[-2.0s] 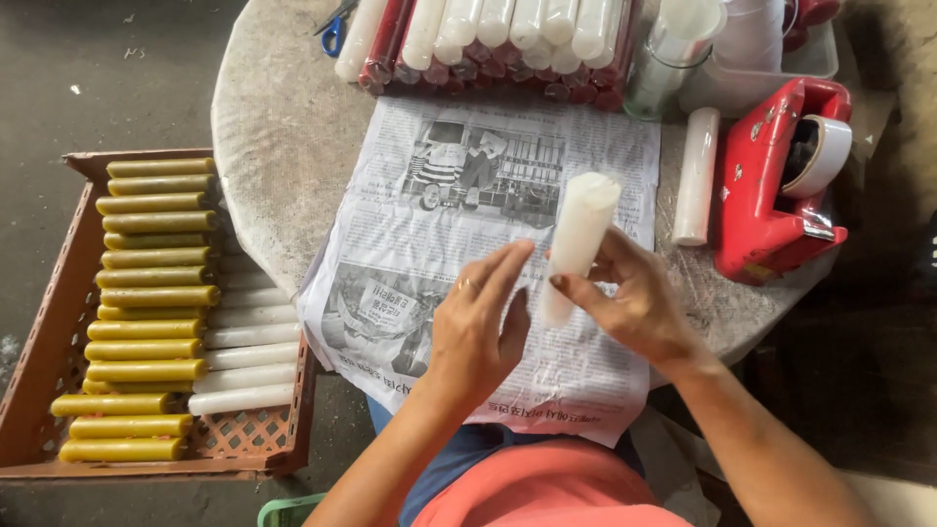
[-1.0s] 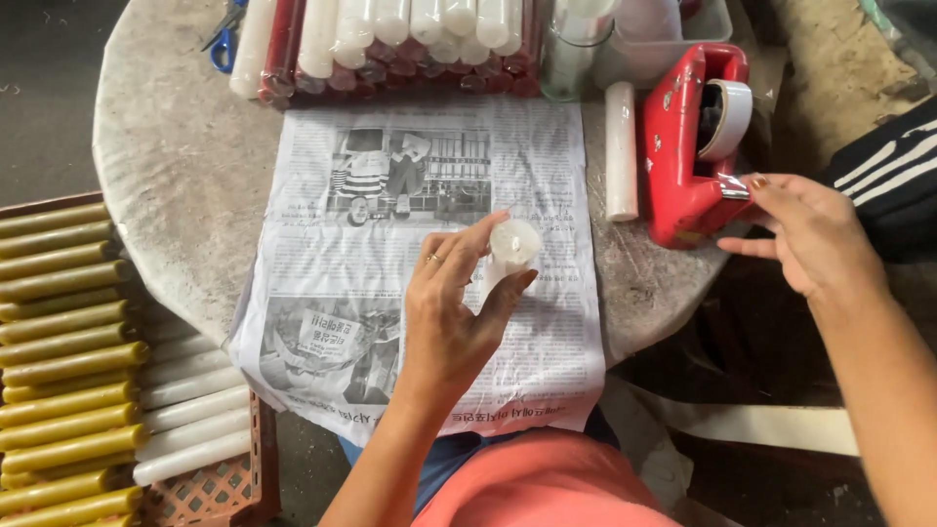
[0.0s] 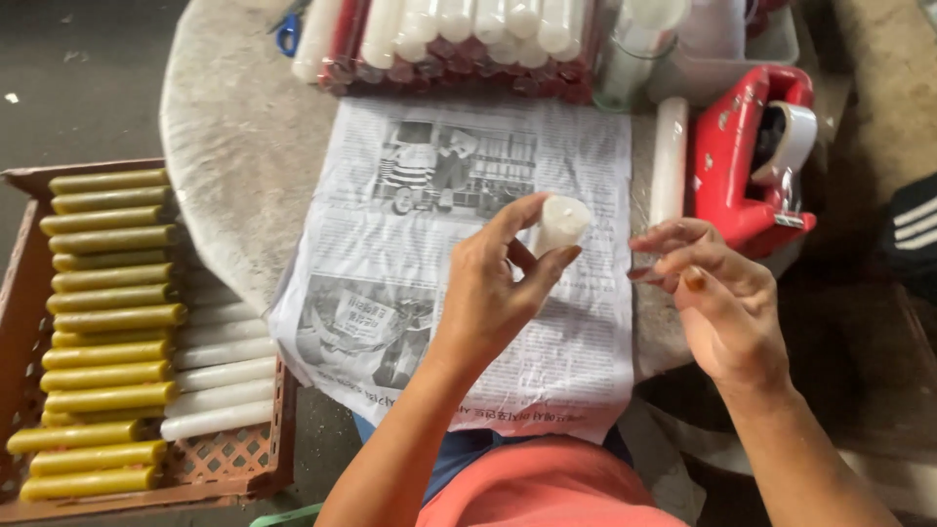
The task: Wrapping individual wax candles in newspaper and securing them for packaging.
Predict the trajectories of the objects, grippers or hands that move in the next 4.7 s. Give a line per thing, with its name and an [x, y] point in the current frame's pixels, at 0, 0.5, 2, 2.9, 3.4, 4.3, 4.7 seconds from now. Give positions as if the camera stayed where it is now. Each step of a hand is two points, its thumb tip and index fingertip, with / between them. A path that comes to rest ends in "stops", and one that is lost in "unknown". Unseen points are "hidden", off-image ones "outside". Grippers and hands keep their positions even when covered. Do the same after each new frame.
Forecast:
white candle in clear wrap: [559, 230] [553, 229] [571, 270] [534, 222] [531, 226] [584, 273] [563, 277]
piece of clear tape: [643, 261] [572, 211] hidden hidden hidden hidden hidden
piece of clear tape: hidden hidden [861, 211] [670, 259] [562, 230] [584, 252] hidden
left hand: [575, 256]/[551, 200] [578, 265]/[549, 196] [582, 291]/[566, 243] [553, 242]/[516, 210] [573, 248]/[519, 204] [615, 303]/[580, 231] [577, 304]/[572, 239]
right hand: [684, 273]/[662, 274] [620, 233]/[584, 231] [880, 196]/[877, 189] [688, 277]/[688, 278] [602, 244]/[575, 246] [582, 215]/[610, 196] [536, 230]/[522, 212]

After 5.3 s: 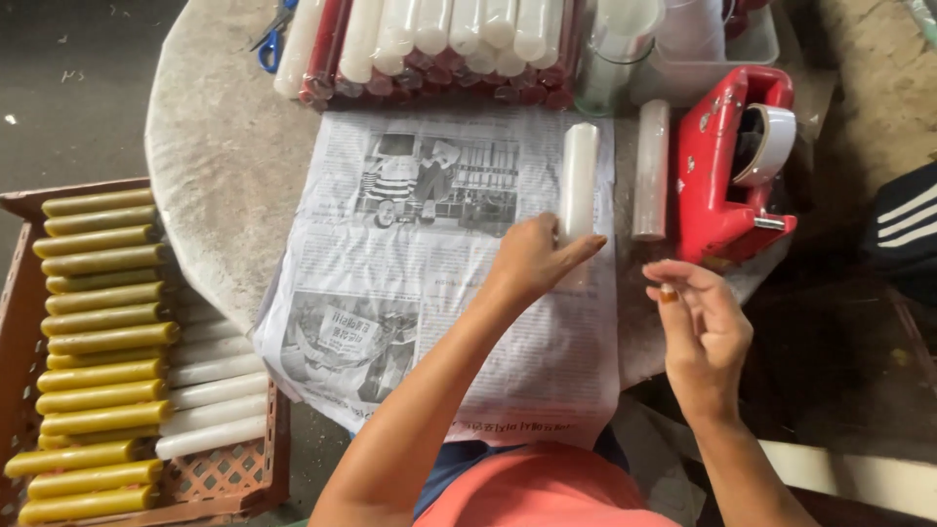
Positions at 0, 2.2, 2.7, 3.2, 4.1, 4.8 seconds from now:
white candle in clear wrap: [578, 187] hidden hidden hidden [623, 178] [623, 178]
white candle: [211, 438] [198, 436] [367, 308] [457, 354] [528, 221] [458, 259]
left hand: [605, 241]/[559, 242] [203, 424]/[219, 428] [414, 338]/[397, 314] [467, 342]/[502, 317] [444, 347]/[444, 323] [377, 230]/[385, 225]

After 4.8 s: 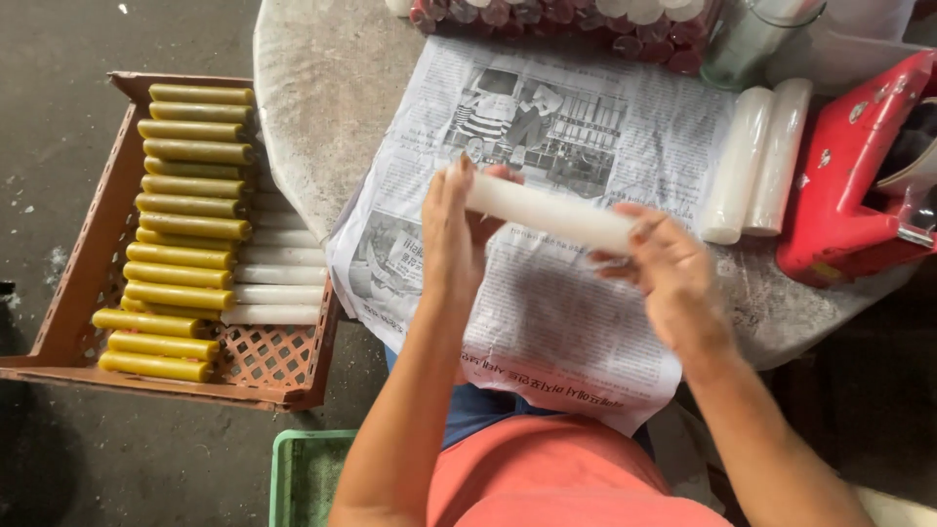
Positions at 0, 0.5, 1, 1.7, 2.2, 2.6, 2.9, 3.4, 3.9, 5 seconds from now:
white candle: [550, 212] [350, 236] [368, 223] [588, 261] [613, 203] [624, 207] [636, 205] [641, 202] [659, 183] [703, 325]
blue-handled scissors: hidden hidden outside outside outside outside outside outside [622, 241] [798, 369]
left hand: [471, 168]/[476, 166] [393, 242]/[394, 242] [405, 227]/[399, 233] [601, 331]/[580, 271] [502, 263]/[500, 252] outside outside outside [582, 296]/[578, 289] [701, 327]/[691, 306]
right hand: [634, 238]/[626, 238] [426, 203]/[430, 153] [615, 296]/[646, 244] [576, 268]/[566, 245] [590, 202]/[619, 151] [621, 190]/[632, 149] [631, 193]/[643, 149] [637, 182]/[652, 142] [628, 255]/[586, 239] [820, 367]/[813, 335]

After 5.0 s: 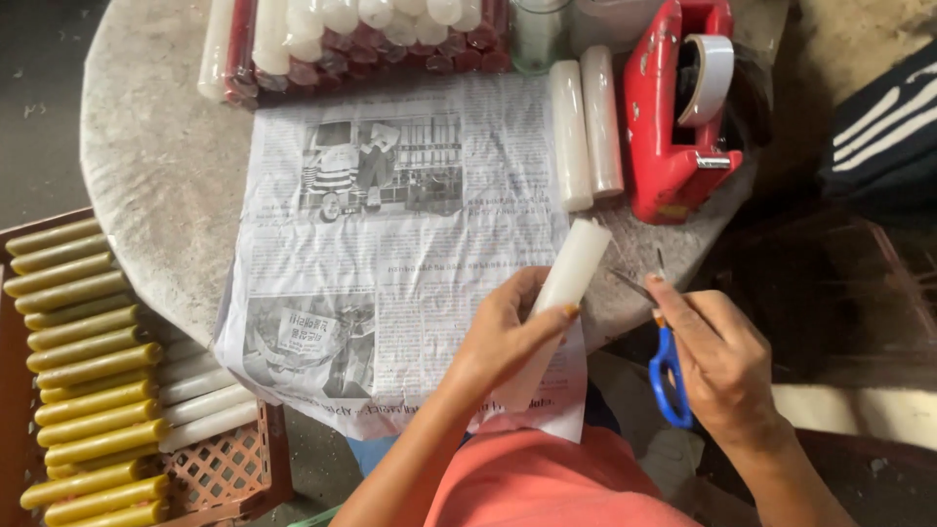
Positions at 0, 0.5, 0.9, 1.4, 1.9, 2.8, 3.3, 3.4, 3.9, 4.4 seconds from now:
white candle: [553, 310] [556, 354] [580, 354] [581, 359] [579, 360] [440, 278] [415, 266] [408, 267] [383, 270] [383, 291]
blue-handled scissors: [662, 315] [648, 321] [673, 307] [676, 331] [673, 330] [690, 322] [725, 319] [699, 313] [626, 270] [637, 248]
left hand: [568, 306]/[565, 286] [576, 360]/[580, 328] [591, 372]/[592, 330] [594, 369]/[599, 335] [597, 375]/[600, 345] [419, 250]/[476, 241] [415, 246]/[450, 218] [413, 249]/[445, 220] [366, 255]/[391, 240] [416, 283]/[386, 263]
right hand: [677, 307]/[658, 281] [647, 328]/[641, 298] [679, 304]/[673, 285] [677, 333]/[669, 306] [692, 324]/[670, 301] [684, 325]/[675, 338] [715, 326]/[707, 332] [695, 321]/[688, 323] [629, 279]/[629, 263] [458, 324]/[434, 264]

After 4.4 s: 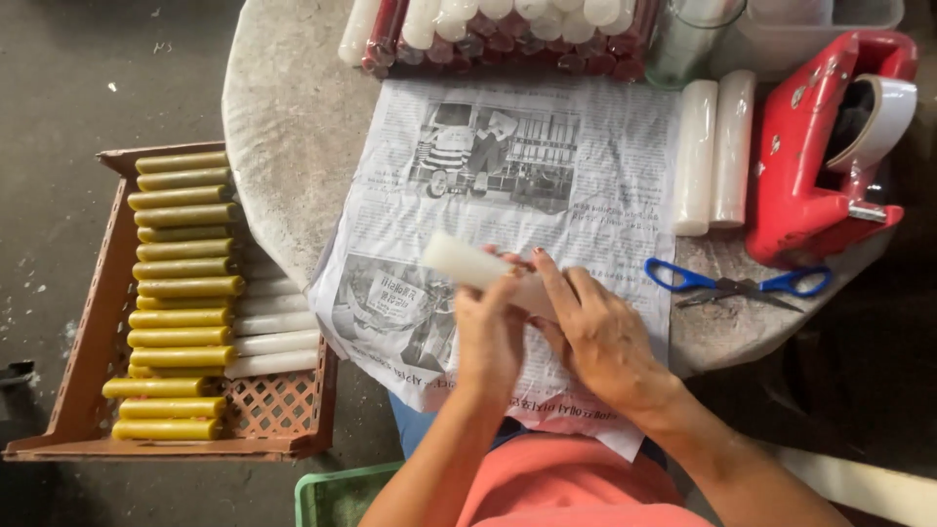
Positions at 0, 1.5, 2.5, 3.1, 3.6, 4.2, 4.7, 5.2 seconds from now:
white candle: [490, 275] [722, 279] [720, 275] [712, 273] [713, 272] [719, 266] [725, 256] [543, 143]
clear plastic wrapping sheet: hidden outside outside outside outside outside [559, 228] [524, 240]
left hand: [513, 275]/[485, 250] [682, 8]/[693, 14] outside outside unknown
right hand: [543, 323]/[536, 260] [706, 338]/[668, 304] [711, 333]/[668, 300] [711, 332]/[664, 298] [715, 330]/[666, 297] [718, 325]/[671, 287] [713, 325]/[673, 278] [549, 209]/[539, 187]

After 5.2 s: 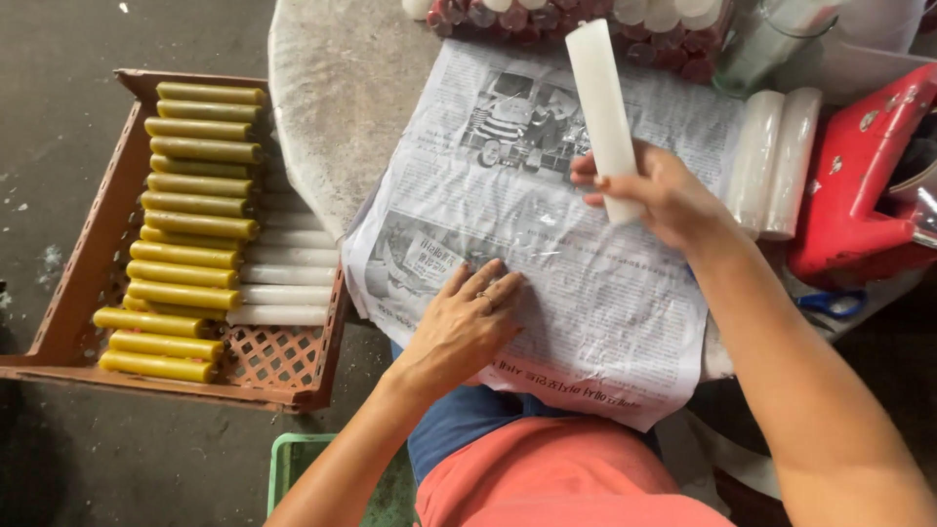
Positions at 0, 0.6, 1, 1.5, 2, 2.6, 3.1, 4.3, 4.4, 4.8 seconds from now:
white candle: [605, 122] [700, 119] [759, 165] [687, 173] [540, 236] [533, 242] [539, 245] [538, 241] stops
clear plastic wrapping sheet: [564, 220] [583, 197] [592, 187] [567, 201] [550, 195] [545, 194] [590, 172] stops
left hand: [521, 322]/[517, 301] [549, 312]/[558, 287] [522, 228]/[568, 207] [531, 281]/[548, 273] [544, 277]/[546, 286] [545, 267]/[550, 262] [538, 272]/[552, 262] [537, 262]/[551, 252] [536, 261]/[550, 250] [536, 250]/[543, 244]
right hand: [600, 189]/[589, 167] [679, 188]/[665, 155] [726, 241]/[716, 205] [679, 252]/[680, 203] [578, 261]/[554, 227] [572, 255]/[548, 228] [570, 257]/[540, 226] [567, 251]/[532, 222] [567, 250]/[532, 220] [564, 242]/[541, 220]

